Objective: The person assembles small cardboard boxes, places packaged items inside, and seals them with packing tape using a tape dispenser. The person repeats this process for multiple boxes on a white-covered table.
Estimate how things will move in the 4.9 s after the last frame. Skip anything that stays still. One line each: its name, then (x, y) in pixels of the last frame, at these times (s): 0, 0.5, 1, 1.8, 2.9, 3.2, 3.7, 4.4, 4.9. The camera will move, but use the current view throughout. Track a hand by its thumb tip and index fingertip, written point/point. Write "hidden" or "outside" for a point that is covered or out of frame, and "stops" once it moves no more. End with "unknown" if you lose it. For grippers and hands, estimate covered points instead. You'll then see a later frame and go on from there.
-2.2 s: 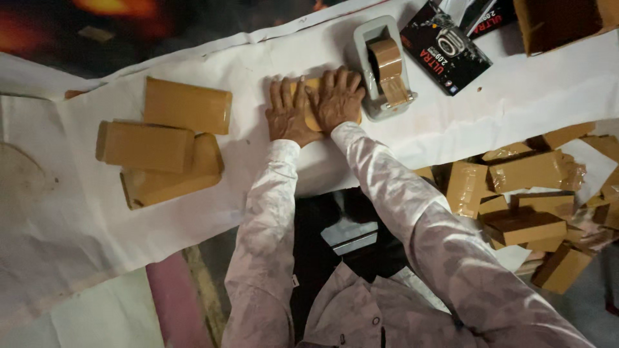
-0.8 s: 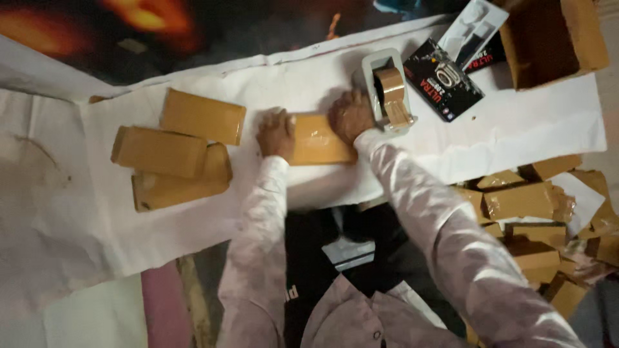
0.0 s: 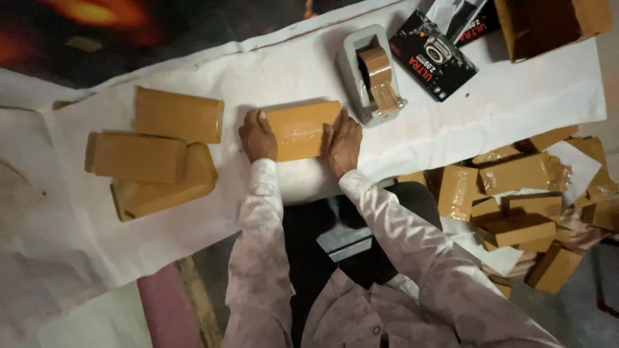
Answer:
taped small brown cardboard box: (301, 130) (291, 109) (314, 123) (324, 160) (347, 172) (472, 172) (564, 196) (540, 190) hidden
white plastic tray with black strap: (457, 14) (457, 14) (457, 14) (457, 14) (457, 14) (457, 14) (457, 14) (457, 14) (470, 5)
left hand: (265, 118)/(262, 117) (259, 125)/(257, 126) (286, 110)/(283, 105) (299, 155)/(281, 142) (305, 152)/(288, 152) (285, 175)/(282, 175) (287, 177)/(278, 175) (289, 151)/(282, 157) (288, 144)/(283, 151)
right hand: (326, 125)/(345, 107) (306, 109)/(323, 93) (302, 139)/(305, 112) (350, 151)/(369, 138) (376, 156)/(379, 149) (499, 194)/(481, 195) (552, 193)/(559, 204) (438, 172)/(430, 169) (468, 25)/(486, 33)

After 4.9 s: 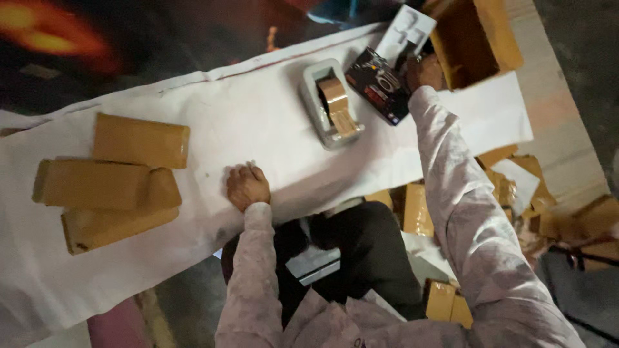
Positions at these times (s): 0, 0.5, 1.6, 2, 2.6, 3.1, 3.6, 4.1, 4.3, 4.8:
white plastic tray with black strap: (406, 39) (421, 38) (273, 156) (262, 160) stops
smartwatch body: hidden hidden (273, 182) (261, 176) (262, 143) (252, 136) (250, 143) stops
folded white paper leaflet: hidden hidden (280, 195) (265, 190) (273, 186) (271, 186) (274, 182) (271, 183) (275, 188) (294, 149)
black ULTRA watch box: (380, 85) (396, 87) (383, 76) stops
large open cardboard carton: (474, 41) (469, 40) (443, 101) stops
left hand: (251, 164)/(247, 171) (252, 161)/(248, 170) (229, 179)/(242, 177) (228, 184)/(230, 178) (258, 190)/(241, 174) (262, 189)/(240, 172) (261, 187)/(241, 173) (260, 188)/(245, 179) (259, 187)/(246, 185) (250, 186)/(242, 185)
right hand: (407, 55)/(423, 61) (435, 35)/(441, 39) (290, 159)/(293, 159) (271, 177)/(268, 169) (267, 140)/(263, 134) (254, 126)/(250, 122) (254, 136)/(250, 131) (272, 172)/(262, 160) (284, 186)/(278, 178) (303, 158)/(301, 155)

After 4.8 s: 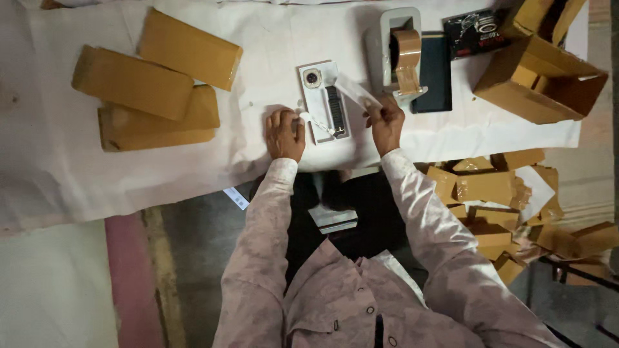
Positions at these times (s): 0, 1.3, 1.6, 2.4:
folded white paper leaflet: (359, 94) (373, 128) (377, 128) (328, 110)
white watch charging cable: (308, 118) (320, 104) (318, 104) hidden
left hand: (302, 122)/(295, 119) (341, 127)/(332, 106) (326, 118)/(322, 102) (326, 108)/(322, 110)
right hand: (368, 105)/(366, 102) (384, 139)/(383, 136) (386, 136)/(384, 135) (344, 132)/(341, 123)

